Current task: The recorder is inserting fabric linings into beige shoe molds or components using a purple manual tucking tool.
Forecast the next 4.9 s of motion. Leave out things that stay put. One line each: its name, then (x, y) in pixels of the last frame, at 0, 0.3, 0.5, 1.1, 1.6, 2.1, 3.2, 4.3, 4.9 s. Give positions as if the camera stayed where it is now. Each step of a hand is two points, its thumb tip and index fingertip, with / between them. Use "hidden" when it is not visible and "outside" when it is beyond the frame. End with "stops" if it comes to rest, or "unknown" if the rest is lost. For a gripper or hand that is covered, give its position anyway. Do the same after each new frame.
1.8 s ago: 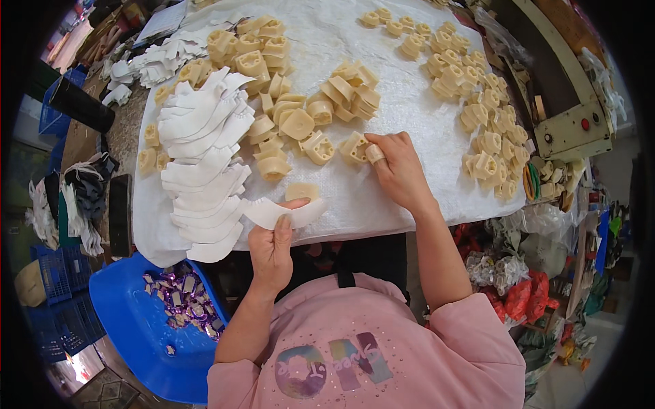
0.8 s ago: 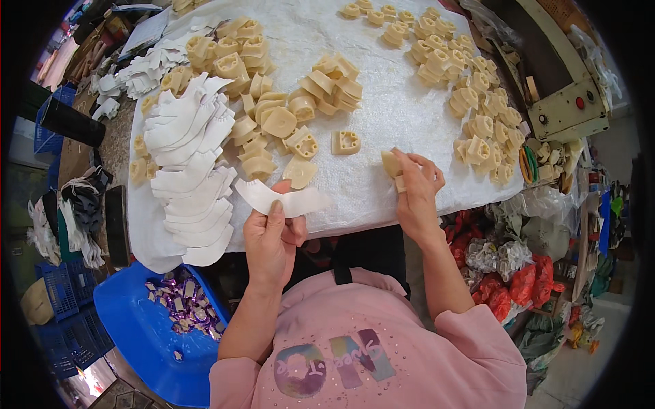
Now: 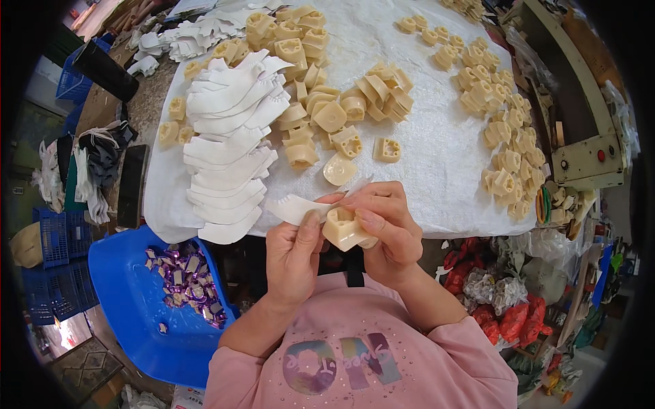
white-backed purple foil strip: (310, 211) (310, 213) (309, 215) (318, 215) (331, 212) (330, 232) (354, 220) (340, 218) (344, 219)
beige plastic shoe heel: (345, 228) (344, 226) (341, 222) (337, 213) (343, 211) (344, 233) (350, 231) (349, 226) (354, 221)
left hand: (307, 214)/(330, 198) (311, 218)/(338, 200) (310, 218)/(334, 203) (311, 217)/(319, 210) (327, 227)/(327, 212) (345, 229)/(334, 227) (338, 245)/(342, 239) (338, 225)/(334, 218) (348, 220)/(340, 213)
right hand: (346, 226)/(356, 215) (351, 224)/(355, 212) (348, 217)/(350, 206) (356, 225)/(350, 221) (353, 224)/(349, 216) (346, 244)/(346, 240) (381, 223)/(361, 216) (351, 205)/(341, 191) (354, 215)/(358, 208)

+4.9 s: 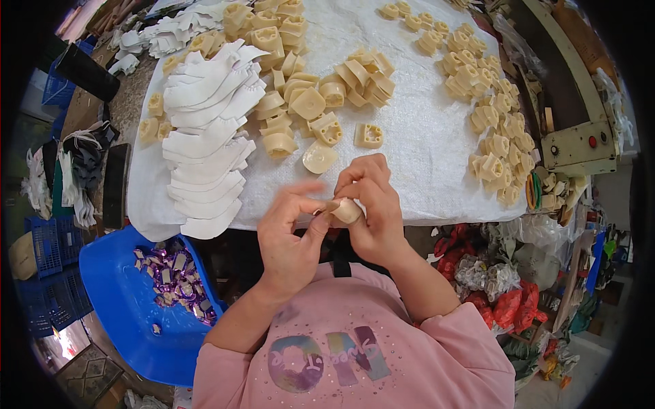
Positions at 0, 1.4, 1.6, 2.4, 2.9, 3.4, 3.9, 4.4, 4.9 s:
white-backed purple foil strip: (325, 209) (338, 249) (313, 204) (308, 196) (316, 233) (330, 239) (326, 212) (314, 216) (266, 225)
beige plastic shoe heel: (336, 210) (330, 238) (316, 220) (309, 209) (323, 221) (329, 225) (321, 217) (306, 218) (267, 228)
left hand: (329, 209)/(321, 202) (319, 226)/(321, 183) (304, 211)/(303, 176) (327, 238)/(282, 168) (316, 233)/(318, 195) (339, 236)/(318, 206) (336, 219)/(307, 205) (316, 225)/(305, 210) (275, 238)/(269, 233)
right hand: (336, 204)/(339, 197) (318, 217)/(310, 220) (322, 215)/(304, 201) (315, 207)/(320, 197) (333, 198)/(333, 205) (343, 201)/(331, 207) (337, 192)/(314, 193) (325, 221)/(301, 196) (273, 231)/(274, 214)

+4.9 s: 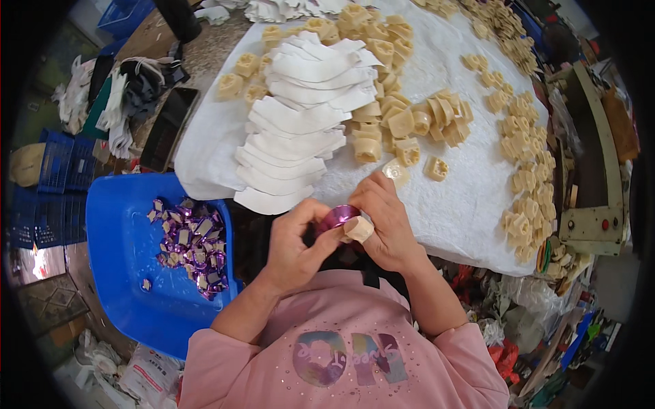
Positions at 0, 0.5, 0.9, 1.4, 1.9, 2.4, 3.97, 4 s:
white-backed purple foil strip: (337, 218) (177, 237) hidden hidden hidden hidden hidden hidden
beige plastic shoe heel: (337, 221) (177, 237) hidden hidden hidden hidden hidden hidden
beige plastic shoe heel: (436, 169) (436, 169) (436, 169) (436, 169) (436, 169) (438, 187) (391, 220) (393, 220)
white-backed purple foil strip: hidden hidden (261, 121) (317, 127) (384, 211) (361, 190) (367, 210) (369, 209)
left hand: (342, 232)/(335, 226) (181, 238)/(169, 228) (249, 131)/(243, 114) (259, 120)/(255, 115) (373, 220)/(391, 184) (354, 186)/(369, 180) (364, 214)/(383, 197) (363, 213)/(383, 195)
right hand: (342, 225)/(348, 210) (342, 140)/(329, 119) (277, 107)/(266, 101) (344, 138)/(348, 129) (420, 203)/(416, 190) (439, 199)/(444, 173) (395, 221)/(410, 212) (396, 220)/(412, 212)

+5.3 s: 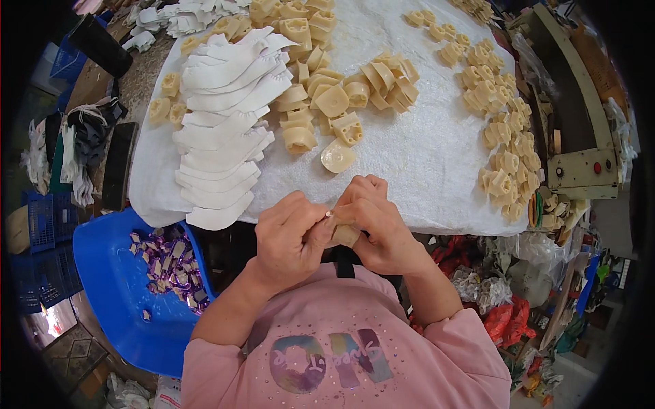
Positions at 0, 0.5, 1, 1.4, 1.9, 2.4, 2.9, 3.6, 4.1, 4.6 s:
beige plastic shoe heel: (340, 217) (300, 198) (330, 232) (335, 220) (342, 237) (333, 215) (346, 214) (335, 221) (342, 235) (323, 218)
white-backed purple foil strip: (329, 216) (297, 210) (340, 213) (318, 229) (327, 234) (316, 208) (333, 212) (322, 214) (333, 224) (311, 198)
left hand: (334, 216)/(324, 215) (297, 215)/(300, 215) (320, 242)/(323, 238) (325, 233)/(330, 229) (327, 242)/(326, 244) (323, 212)/(319, 202) (337, 215)/(333, 208) (327, 218)/(334, 179) (319, 226)/(328, 169) (307, 207)/(299, 169)
right hand: (344, 235)/(335, 224) (334, 232)/(327, 214) (368, 210)/(347, 204) (355, 220)/(333, 210) (342, 239)/(328, 200) (346, 209)/(336, 190) (341, 212)/(344, 202) (335, 241)/(336, 197) (335, 204)/(322, 209) (336, 216)/(313, 191)

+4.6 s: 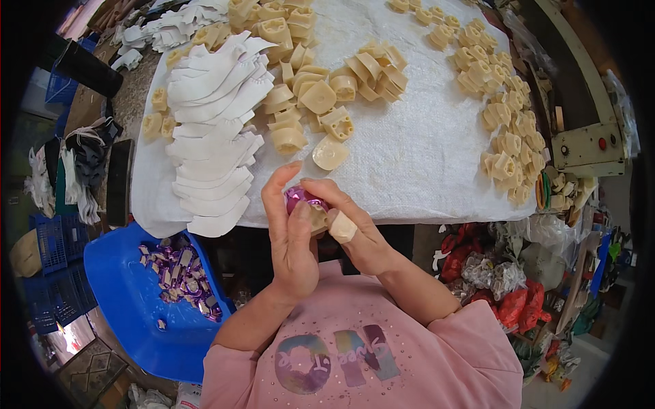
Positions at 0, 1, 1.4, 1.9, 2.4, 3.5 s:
beige plastic shoe heel: (315, 218) (319, 213) (316, 212) (319, 210) (305, 207) hidden
white-backed purple foil strip: (302, 198) (312, 229) (317, 226) (324, 207) (309, 203) hidden
left hand: (297, 208)/(288, 170) (324, 223)/(312, 188) (329, 218)/(314, 189) (332, 210)/(303, 197) (317, 202)/(287, 192) (202, 187)/(173, 169)
right hand: (327, 214)/(303, 190) (338, 185)/(325, 198) (327, 193)/(325, 192) (335, 184)/(312, 183) (316, 192)/(303, 182) (195, 170)/(192, 167)

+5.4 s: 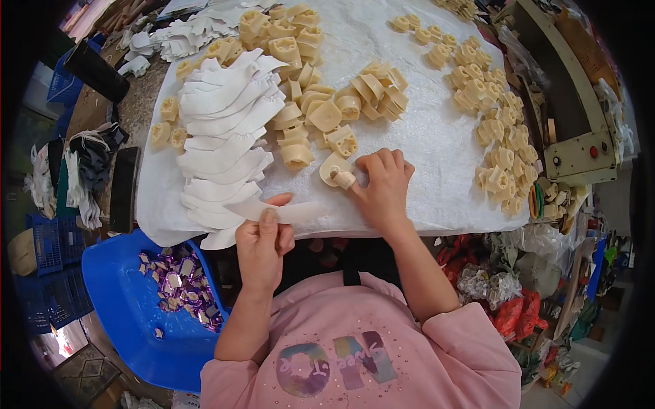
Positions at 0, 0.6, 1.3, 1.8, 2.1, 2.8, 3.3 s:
beige plastic shoe heel: (336, 170) (363, 191) (338, 230) (341, 233) (338, 232) (326, 220) (320, 217)
white-backed purple foil strip: (278, 212) (287, 206) (300, 215) (299, 211) (299, 212) (296, 217) (305, 221)
left hand: (267, 209)/(287, 196) (269, 207)/(293, 189) (302, 221)/(324, 204) (294, 218)/(328, 203) (291, 218)/(322, 201) (303, 223)/(318, 199) (304, 223)/(310, 210)
right hand: (348, 177)/(363, 167) (367, 204)/(363, 182) (342, 227)/(350, 217) (343, 231)/(353, 222) (344, 229)/(352, 222) (337, 223)/(338, 213) (343, 230)/(331, 225)

